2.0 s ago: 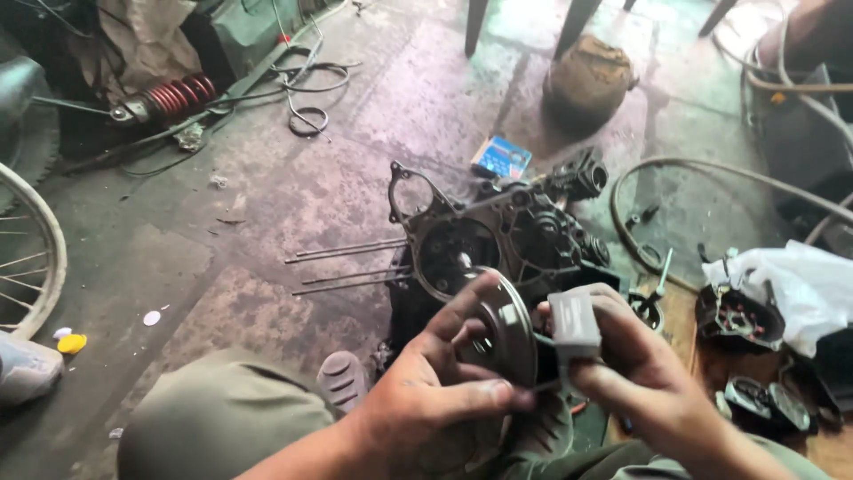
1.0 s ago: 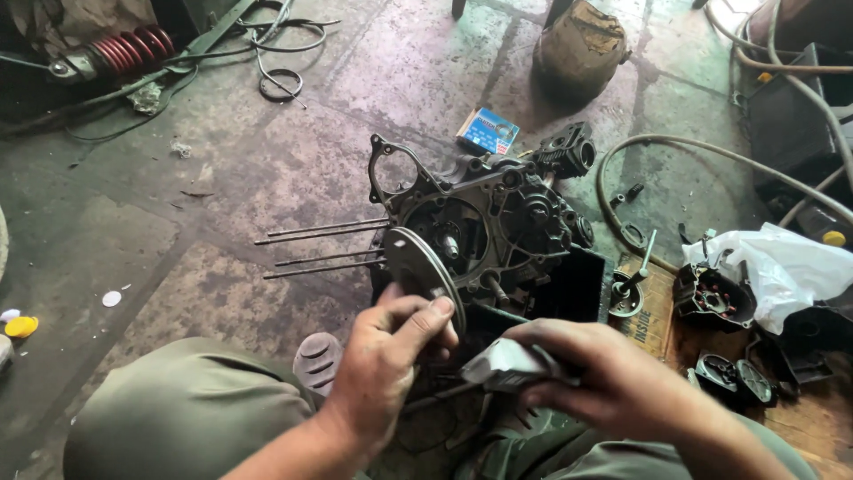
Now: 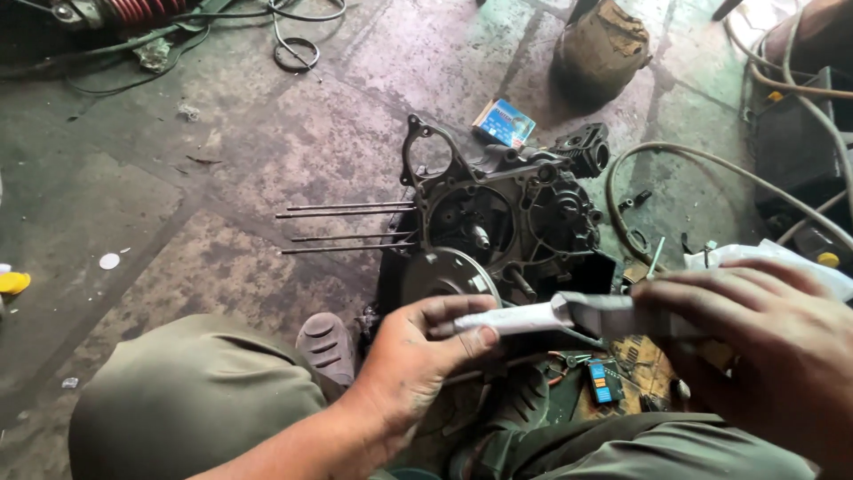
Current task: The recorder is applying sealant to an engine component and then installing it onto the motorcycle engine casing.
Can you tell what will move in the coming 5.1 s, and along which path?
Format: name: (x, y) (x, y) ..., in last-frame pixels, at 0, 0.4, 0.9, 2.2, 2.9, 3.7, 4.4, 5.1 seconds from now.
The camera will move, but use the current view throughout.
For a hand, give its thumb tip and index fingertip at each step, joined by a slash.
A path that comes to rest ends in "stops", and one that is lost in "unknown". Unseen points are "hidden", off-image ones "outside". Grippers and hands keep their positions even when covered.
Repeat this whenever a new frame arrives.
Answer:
round metal cover plate: (449, 288) (456, 282) (462, 279) (494, 294) (491, 285) (501, 274) (486, 300) (520, 332)
small grey sealant carton: (620, 317) (556, 353) hidden hidden hidden hidden hidden hidden
white sealant tube: (513, 320) (505, 336) (504, 351) (507, 342) (505, 338) (514, 330) (494, 356) (656, 281)
small white tube cap: hidden (465, 327) (519, 289) (569, 322) (582, 315) (586, 331) hidden hidden
left hand: (493, 333)/(499, 312) (511, 353)/(506, 322) (507, 332)/(501, 327) (523, 346)/(501, 372) (524, 347)/(499, 357) (530, 354)/(514, 338) (520, 366)/(503, 352) (524, 345)/(501, 278)
right hand: (670, 366)/(636, 298) (520, 374)/(516, 325) (534, 352)/(524, 345) (581, 339)/(576, 322) (595, 321)/(602, 308) (611, 329)/(583, 311) (555, 374)/(539, 330) (663, 288)/(656, 263)

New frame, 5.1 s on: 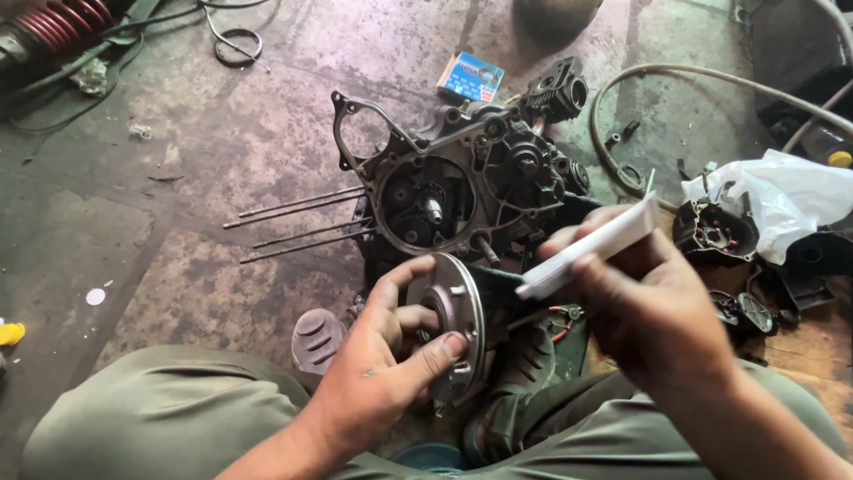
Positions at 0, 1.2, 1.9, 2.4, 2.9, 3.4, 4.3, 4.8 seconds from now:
round metal cover plate: (453, 327) (450, 324) (451, 330) (452, 333) (455, 341) (453, 340) (450, 346) (454, 355)
white sealant tube: (590, 249) (579, 309) (594, 310) (602, 316) (600, 302) (600, 306) (608, 304) (604, 277)
left hand: (452, 342)/(433, 269) (464, 357)/(441, 264) (469, 368)/(448, 271) (467, 374)/(451, 275) (464, 384)/(455, 282) (462, 384)/(454, 282) (459, 393)/(457, 289) (460, 408)/(461, 298)
right hand: (595, 257)/(591, 227) (548, 335)/(555, 297) (554, 336)/(569, 296) (558, 344)/(574, 305) (556, 329)/(571, 297) (558, 332)/(571, 296) (572, 329)/(580, 299) (567, 300)/(581, 273)

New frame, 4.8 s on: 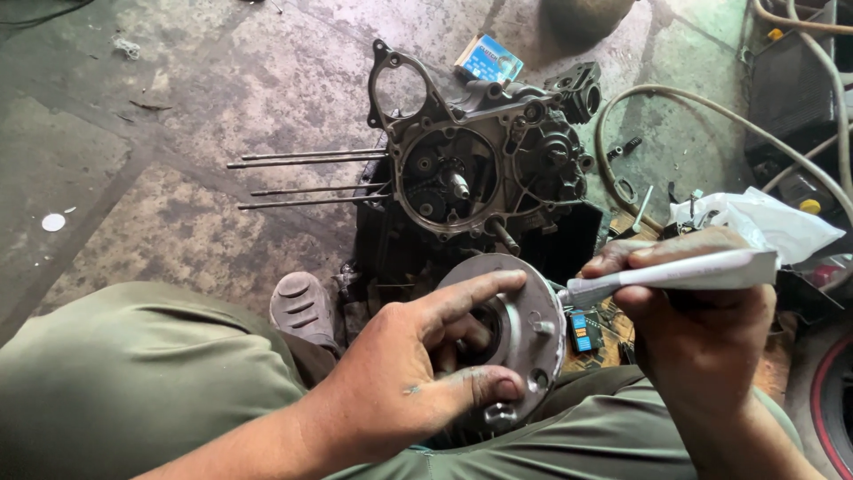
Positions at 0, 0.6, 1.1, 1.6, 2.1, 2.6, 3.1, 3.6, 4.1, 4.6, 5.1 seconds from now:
round metal cover plate: (507, 336) (511, 329) (516, 342) (519, 353) (516, 348) (521, 347) (514, 337) (509, 333) (507, 329) (489, 328) (493, 321)
white sealant tube: (672, 276) (682, 282) (654, 252) (658, 247) (645, 254) (643, 239) (668, 264) (695, 379) (692, 326) (651, 394) (604, 409)
left hand: (513, 391)/(515, 278) (503, 393)/(519, 281) (505, 395)/(527, 289) (502, 409)/(533, 299) (502, 404)/(533, 292) (504, 406)/(534, 296) (505, 398)/(530, 289) (502, 389)/(519, 280) (504, 383)/(515, 274) (488, 373)/(503, 266) (499, 370)/(506, 262)
right hand: (626, 295)/(645, 270) (662, 308)/(658, 258) (650, 267)/(649, 243) (654, 264)/(648, 243) (648, 264)/(640, 240) (643, 249)/(633, 207) (646, 285)/(650, 244) (633, 380)/(666, 338) (629, 332)/(672, 299) (610, 379)/(652, 364) (599, 416)/(601, 392)

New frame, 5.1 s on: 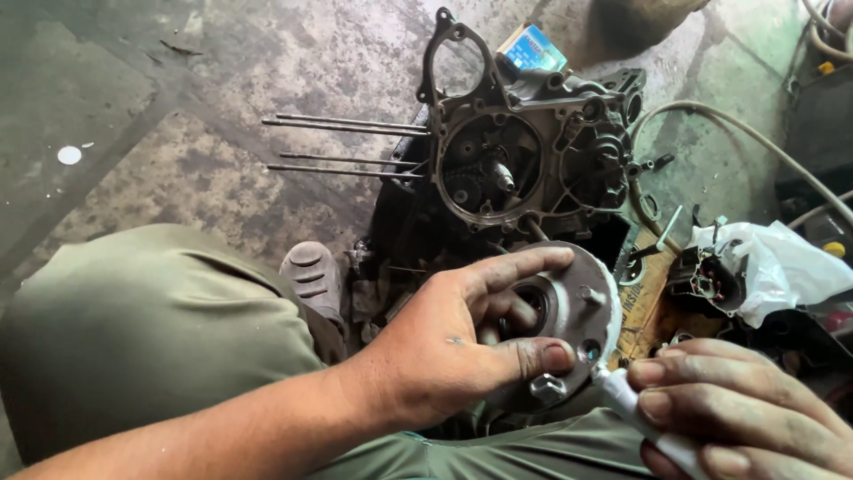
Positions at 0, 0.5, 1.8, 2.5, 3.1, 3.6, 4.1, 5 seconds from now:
round metal cover plate: (557, 320) (553, 318) (544, 317) (462, 201) (421, 161) (438, 143) (469, 158) (478, 161)
white sealant tube: (653, 424) (633, 432) (704, 275) (608, 299) (498, 227) (502, 212) (499, 218) (513, 224)
left hand: (567, 370)/(572, 264) (560, 355)/(564, 259) (553, 354)/(558, 258) (486, 240)/(480, 237) (469, 201)/(467, 208) (463, 203)/(457, 181) (443, 188)/(453, 175) (466, 209)/(468, 188)
right hand: (644, 429)/(654, 407) (631, 438)/(648, 436) (738, 268)/(715, 250) (616, 315)/(617, 266) (578, 292)/(571, 234) (574, 283)/(572, 261) (647, 329)/(612, 302) (663, 321)/(710, 275)

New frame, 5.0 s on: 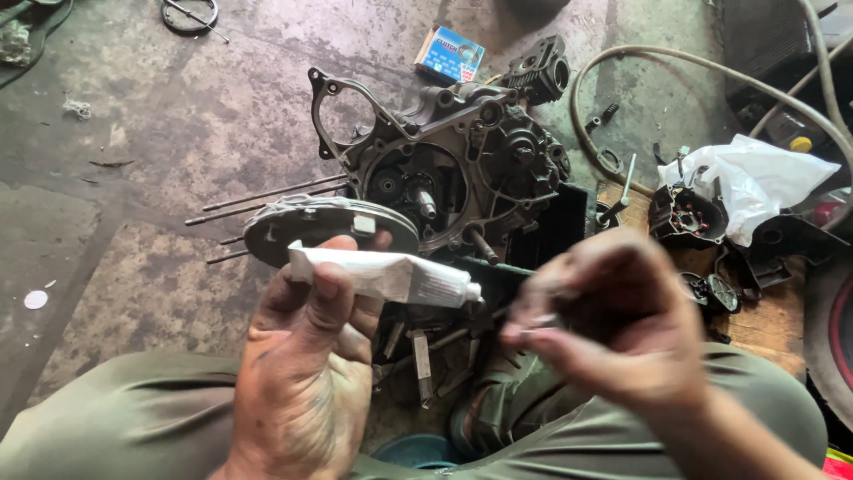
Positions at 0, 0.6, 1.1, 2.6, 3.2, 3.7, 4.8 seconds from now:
round metal cover plate: (331, 229) (297, 245) (283, 232) (396, 297) (440, 376) (431, 369) (408, 358)
white sealant tube: (386, 276) (319, 298) (303, 283) (403, 412) (387, 441) (380, 434) (363, 404)
left hand: (328, 283)/(335, 254) (219, 293)/(244, 271) (236, 390)/(253, 358) (389, 375)/(421, 363) (421, 376)/(456, 383) (413, 345)/(424, 377) (370, 309)/(404, 339)
right hand: (544, 332)/(574, 275) (603, 306)/(575, 261) (623, 303)/(612, 274) (546, 321)/(518, 279) (616, 304)/(444, 278) (618, 409)/(470, 317) outside/(456, 375)

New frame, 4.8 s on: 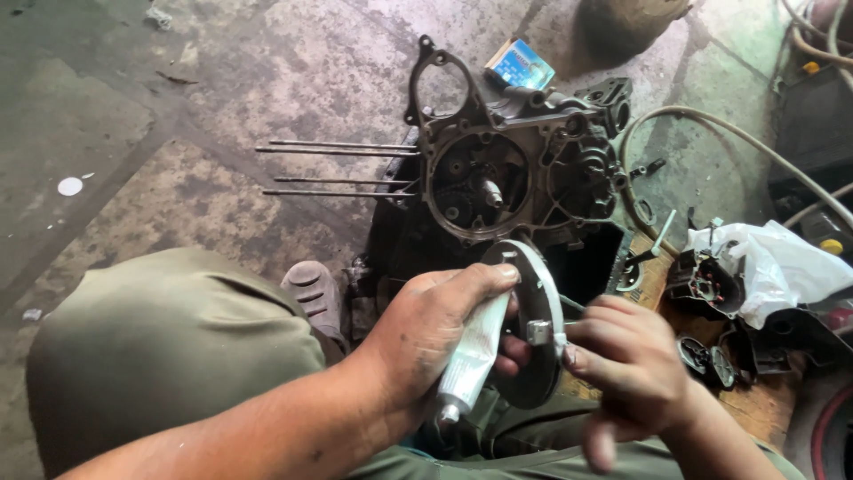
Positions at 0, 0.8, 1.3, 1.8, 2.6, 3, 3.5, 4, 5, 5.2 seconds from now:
round metal cover plate: (528, 320) (530, 320) (524, 308) (522, 305) (523, 309) (547, 334) (562, 346) (596, 363) (578, 371) (581, 375)
white sealant tube: (472, 353) (475, 345) (467, 332) (466, 327) (465, 336) (481, 384) (518, 375) (551, 403) (539, 430) (544, 434)
left hand: (504, 265)/(520, 304) (505, 263)/(518, 304) (491, 248)/(511, 285) (486, 244)/(510, 283) (487, 245)/(508, 287) (533, 295)/(532, 336) (563, 357)/(559, 375) (578, 421)/(565, 419) (560, 446)/(542, 418) (562, 451)/(546, 419)
right hand: (594, 475)/(569, 347) (678, 460)/(553, 325) outside/(575, 366) (576, 459)/(568, 357) (540, 477)/(516, 406) (575, 479)/(550, 403) (609, 461)/(593, 356) (665, 414)/(584, 287) outside/(638, 353) (778, 422)/(610, 333)

